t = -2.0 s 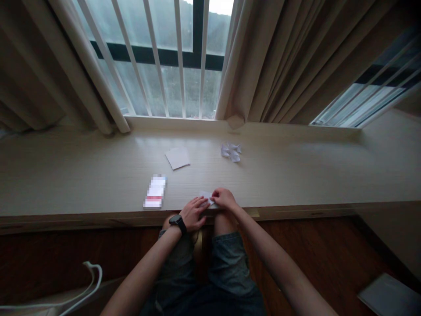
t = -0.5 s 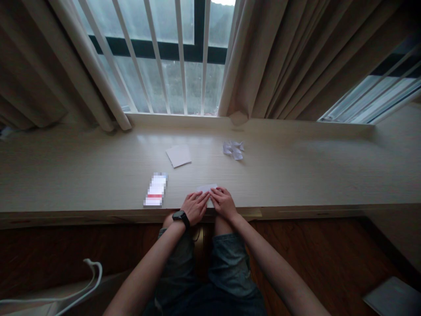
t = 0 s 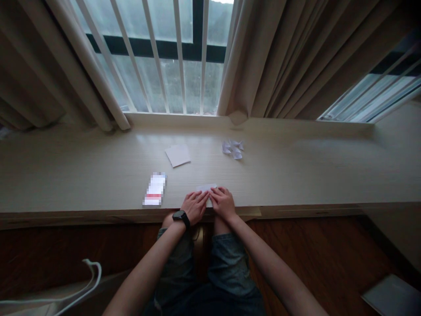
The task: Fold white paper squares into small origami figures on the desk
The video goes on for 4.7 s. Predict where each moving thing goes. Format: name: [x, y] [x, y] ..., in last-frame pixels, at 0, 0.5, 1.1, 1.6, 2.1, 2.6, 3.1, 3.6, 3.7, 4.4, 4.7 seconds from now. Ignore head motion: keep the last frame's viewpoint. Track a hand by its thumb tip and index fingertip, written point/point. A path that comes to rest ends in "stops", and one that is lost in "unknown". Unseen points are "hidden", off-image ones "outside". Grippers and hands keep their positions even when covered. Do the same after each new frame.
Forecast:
right hand: [212, 197]/[209, 193] [213, 199]/[210, 195] [212, 206]/[209, 195] [212, 208]/[208, 196] [211, 208]/[209, 198] [213, 206]/[209, 198] [213, 203]/[209, 194] stops

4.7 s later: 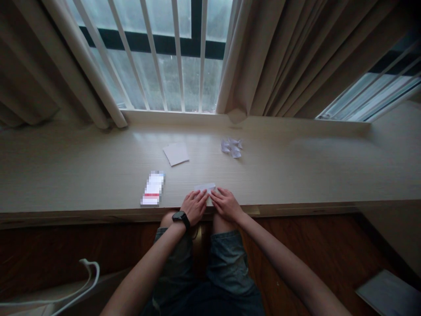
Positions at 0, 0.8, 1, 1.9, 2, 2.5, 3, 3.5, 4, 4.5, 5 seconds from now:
left hand: [206, 204]/[211, 194] [206, 203]/[211, 194] [206, 203]/[211, 194] [206, 204]/[210, 194] [206, 203]/[211, 194] [204, 204]/[210, 195] [202, 206]/[207, 196] [204, 198]/[202, 185] [205, 199]/[201, 184] [201, 193]/[198, 185] [201, 193]/[202, 184]
right hand: [214, 202]/[209, 195] [215, 186]/[217, 186] [215, 188]/[216, 188] [216, 192]/[215, 193] [213, 196]/[212, 196] [214, 191]/[215, 191] [208, 199]/[209, 199] [209, 196]/[212, 189] [209, 194]/[211, 188] [209, 191]/[209, 185] [209, 190]/[209, 186]

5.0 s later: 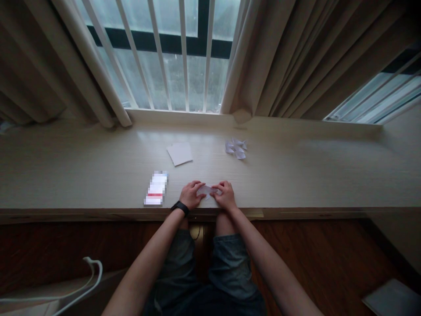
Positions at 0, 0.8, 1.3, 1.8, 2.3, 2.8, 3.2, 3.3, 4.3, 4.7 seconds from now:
left hand: [204, 194]/[205, 185] [204, 194]/[205, 189] [204, 194]/[206, 189] [204, 197]/[210, 193] [204, 197]/[211, 194] [204, 198]/[210, 193] [209, 200]/[213, 193] [206, 200]/[210, 193] [205, 197]/[204, 189] [205, 192]/[210, 191]
right hand: [212, 192]/[213, 187] [213, 192]/[213, 189] [213, 194]/[210, 192] [213, 194]/[211, 192] [214, 198]/[210, 193] [215, 201]/[209, 192] [215, 201]/[211, 192] [215, 201]/[212, 192] [212, 208]/[206, 202] [214, 195]/[214, 194]

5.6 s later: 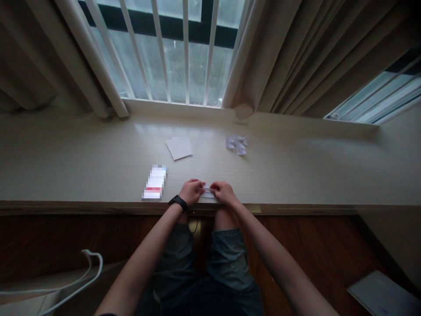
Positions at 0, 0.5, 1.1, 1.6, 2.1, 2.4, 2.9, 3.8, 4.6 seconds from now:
right hand: [211, 190]/[210, 191] [213, 186]/[214, 188] [211, 187]/[212, 189] [212, 186]/[213, 188] [212, 186]/[214, 188] [213, 187]/[214, 188] [213, 187]/[214, 189] [211, 191]/[213, 187] [214, 195]/[218, 186]

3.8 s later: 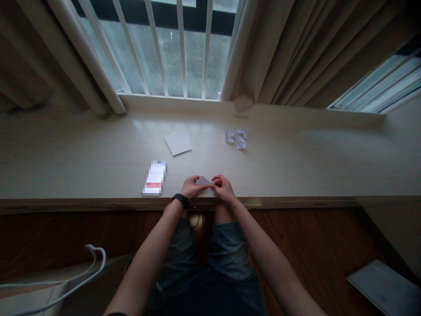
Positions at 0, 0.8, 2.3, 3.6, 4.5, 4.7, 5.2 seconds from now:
folded white paper: [205, 183] [208, 185] [209, 185] [209, 192] [210, 198] [211, 207] [203, 178]
left hand: [209, 186]/[206, 184] [207, 186]/[202, 182] [203, 186]/[203, 180] [209, 197]/[203, 187] [210, 201]/[207, 189] [212, 215]/[212, 202] [210, 190]/[202, 178]
right hand: [210, 185]/[212, 181] [213, 189]/[217, 180] [220, 191]/[218, 179] [216, 197]/[215, 186] [217, 195]/[220, 190] [218, 193]/[223, 185] [213, 180]/[217, 173]

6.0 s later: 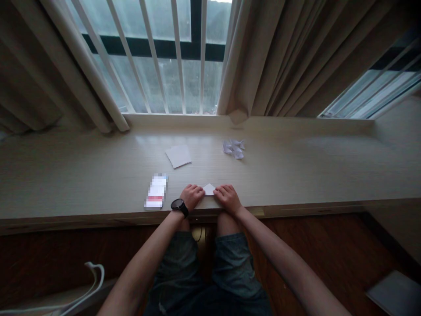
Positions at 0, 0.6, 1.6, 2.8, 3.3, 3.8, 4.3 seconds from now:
folded white paper: [209, 190] [209, 193] [209, 192] [208, 191] [207, 192] [210, 201] [210, 201]
left hand: [203, 195]/[206, 195] [202, 202]/[208, 199] [203, 191]/[201, 192] [208, 191]/[203, 186] [211, 195]/[207, 190] [214, 197]/[212, 199] [213, 197]/[211, 198]

